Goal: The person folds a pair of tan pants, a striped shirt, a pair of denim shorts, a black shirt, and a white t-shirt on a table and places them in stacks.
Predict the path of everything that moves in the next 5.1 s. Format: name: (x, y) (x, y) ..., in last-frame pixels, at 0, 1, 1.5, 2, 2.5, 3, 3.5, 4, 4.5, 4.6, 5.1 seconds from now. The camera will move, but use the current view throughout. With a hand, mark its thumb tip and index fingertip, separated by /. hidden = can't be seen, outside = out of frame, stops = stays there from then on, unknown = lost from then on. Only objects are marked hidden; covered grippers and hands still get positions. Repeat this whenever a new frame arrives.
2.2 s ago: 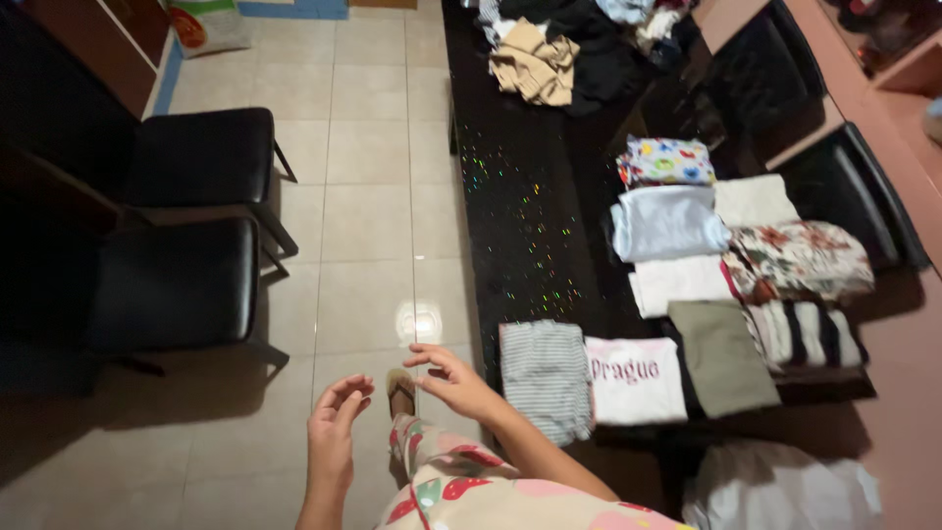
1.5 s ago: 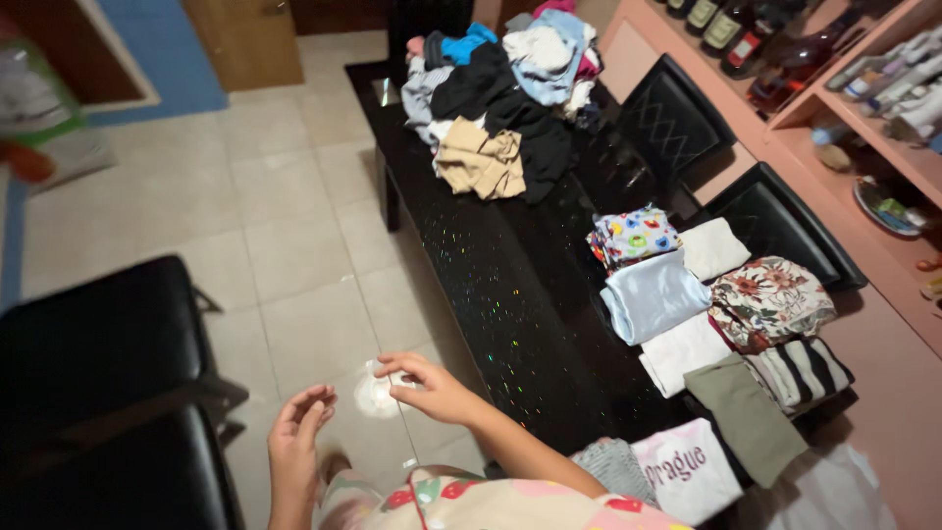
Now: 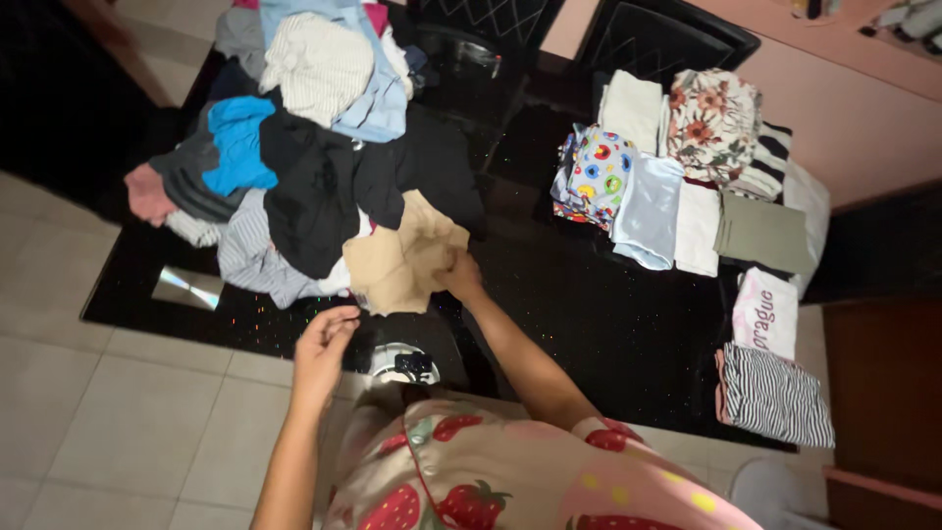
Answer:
tan pants: (403, 258) (453, 224) (630, 221) (747, 235) (670, 183) (637, 242) (632, 249) (617, 257) (607, 278) (608, 279) (604, 261)
left hand: (351, 324)/(354, 310) (469, 193)/(472, 178) (712, 201)/(755, 120) (790, 209)/(797, 169) (659, 86)/(661, 71) (480, 252)/(491, 249) (509, 286)/(517, 253) (508, 266)/(514, 240) (478, 236)/(483, 205) (476, 232)/(471, 215) (496, 245)/(500, 222)
right hand: (436, 276)/(448, 251) (513, 239)/(530, 221) (685, 190)/(707, 168) (754, 186)/(793, 159) (693, 252)/(705, 241) (682, 322)/(680, 309) (659, 302)/(663, 301) (664, 273)/(670, 258) (629, 238)/(631, 233) (634, 236)/(635, 236) (671, 256)/(665, 235)

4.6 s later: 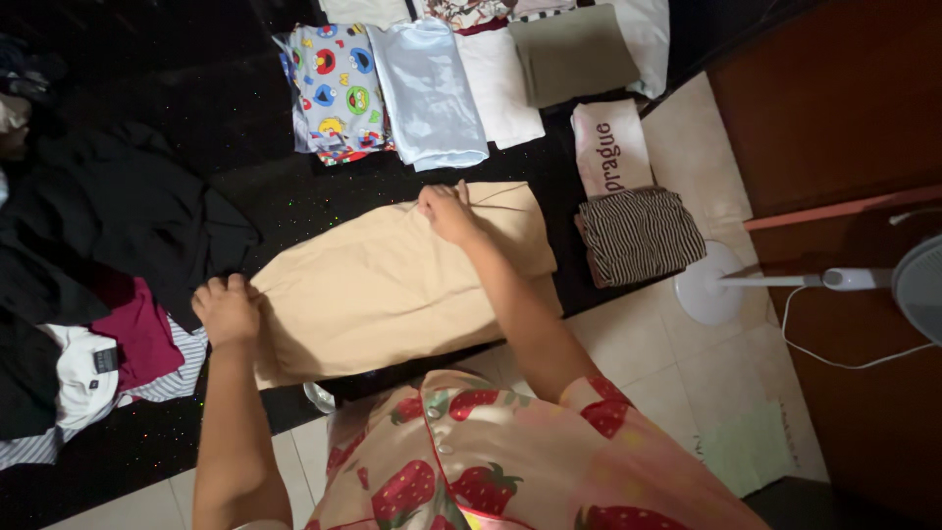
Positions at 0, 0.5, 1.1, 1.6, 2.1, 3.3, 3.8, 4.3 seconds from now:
tan pants: (400, 286) (380, 277) (367, 286) (385, 284) (365, 291) (333, 354) (335, 356) (313, 345)
left hand: (256, 291)/(238, 276) (284, 294)/(274, 267) (316, 252)/(304, 218) (385, 255)/(398, 228) (427, 294)/(411, 251) (288, 340)/(280, 308) (294, 304)/(276, 294) (359, 328)/(334, 300)
right hand: (423, 208)/(425, 207) (478, 203)/(459, 185) (480, 200)/(472, 192) (510, 225)/(512, 212) (497, 239)/(502, 235) (361, 291)/(360, 271) (381, 271)/(382, 264) (366, 298)/(370, 276)

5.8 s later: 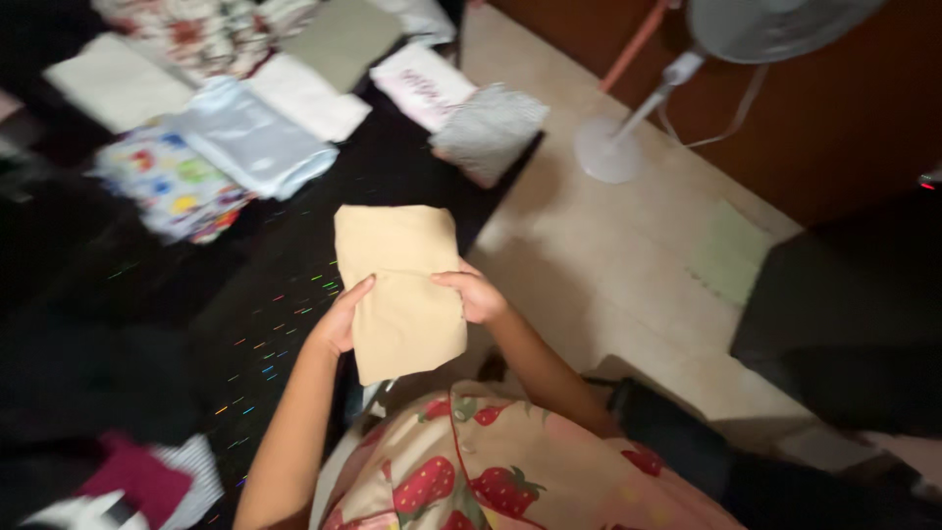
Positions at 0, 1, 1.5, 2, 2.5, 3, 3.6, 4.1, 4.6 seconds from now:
tan pants: (400, 290) (621, 194) (599, 173) (554, 160) (429, 198) (312, 220) (204, 192) (126, 178) (135, 156)
left hand: (373, 280)/(389, 277) (577, 204)/(575, 201) (559, 190)/(566, 187) (530, 186)/(523, 174) (419, 228)/(414, 216) (327, 249)/(319, 239) (248, 222)/(232, 233) (186, 203)/(143, 229) (187, 219)/(149, 239)
right hand: (436, 279)/(423, 255) (638, 188)/(638, 149) (637, 163)/(626, 138) (590, 138)/(571, 122) (487, 143)/(468, 140) (353, 154)/(335, 157) (240, 146)/(210, 145) (167, 182)/(114, 183) (183, 191)/(127, 191)

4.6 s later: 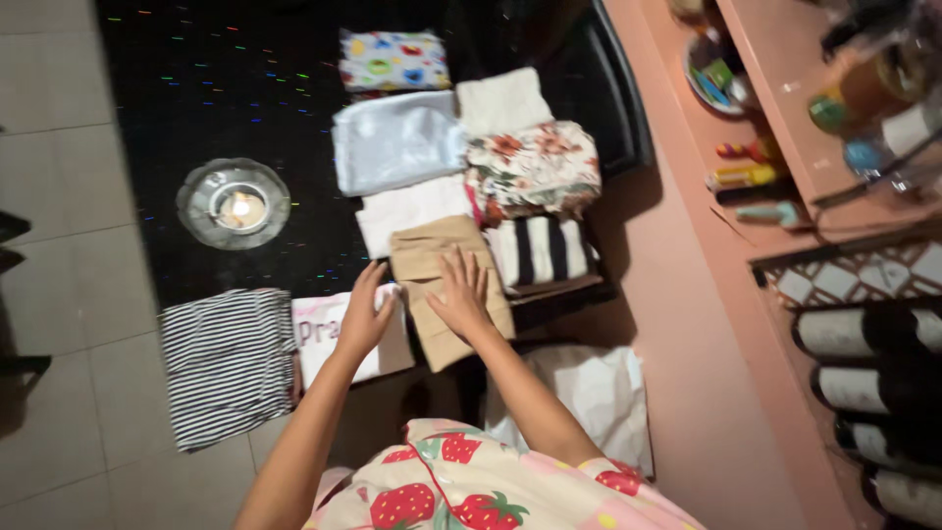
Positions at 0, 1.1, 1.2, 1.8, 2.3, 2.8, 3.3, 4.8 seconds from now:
tan pants: (449, 289) (505, 395) stops
white thin-striped shirt: hidden hidden hidden outside outside outside outside (157, 90)
left hand: (391, 298)/(382, 265) outside outside outside outside outside outside (18, 45)/(26, 10)
right hand: (428, 293)/(439, 254) (101, 410)/(91, 405) (82, 400)/(73, 396) (6, 282)/(3, 274) outside (9, 131)/(12, 119) outside (100, 92)/(147, 111)

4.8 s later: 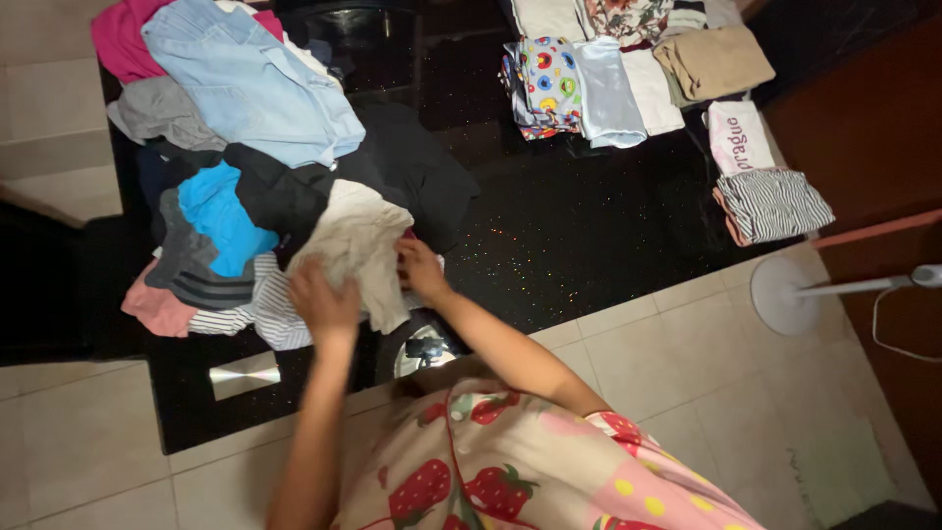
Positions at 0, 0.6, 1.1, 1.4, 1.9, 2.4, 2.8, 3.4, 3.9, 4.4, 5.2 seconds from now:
white thin-striped shirt: (356, 247) (485, 228) (562, 211) (559, 215) (555, 215) (605, 205) (594, 222) (575, 222) (573, 227) (575, 236) (579, 223)
left hand: (354, 280)/(324, 258) (536, 189)/(521, 189) (589, 182)/(571, 172) (592, 225)/(579, 201) (633, 193)/(612, 182) (596, 194)/(600, 187) (516, 242)/(494, 218) (543, 277)/(517, 242) (521, 219)/(517, 193) (489, 219)/(481, 213) (556, 229)/(527, 208)
right hand: (391, 253)/(403, 236) (548, 208)/(513, 212) (651, 190)/(642, 176) (632, 208)/(632, 200) (647, 208)/(642, 173) (721, 188)/(709, 153) (752, 190)/(752, 157) (643, 239)/(652, 204) (636, 217)/(642, 189) (629, 206)/(638, 181) (589, 228)/(585, 194)

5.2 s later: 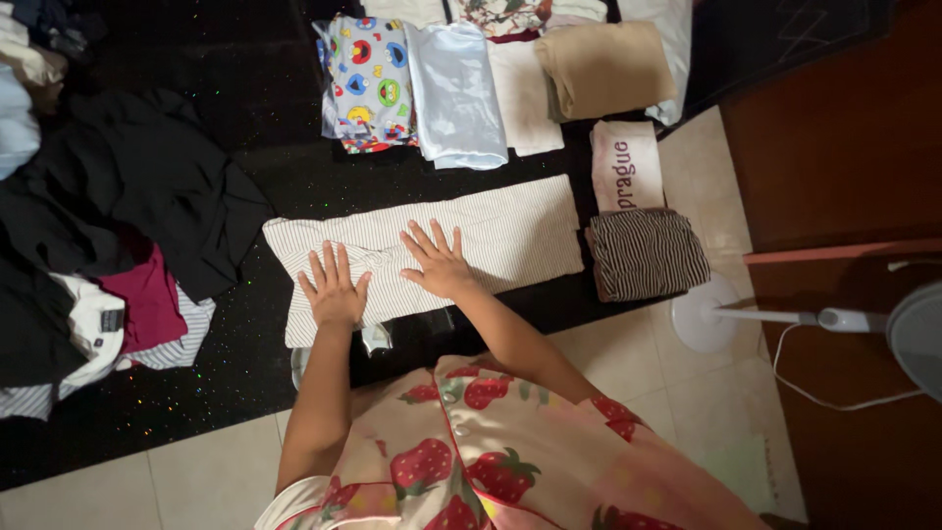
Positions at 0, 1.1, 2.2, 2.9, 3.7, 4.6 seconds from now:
white thin-striped shirt: (427, 253) (410, 259) (373, 263) (361, 279) (337, 275) (350, 234)
left hand: (368, 272)/(338, 246) (459, 293)/(452, 257) (348, 290)/(329, 258) (315, 307)/(280, 257) (287, 302)/(255, 255) (277, 278)/(282, 259)
right hand: (402, 276)/(405, 233) (542, 237)/(571, 209) (395, 302)/(387, 279) (424, 255)/(429, 229) (398, 244)/(425, 212) (446, 247)/(437, 248)

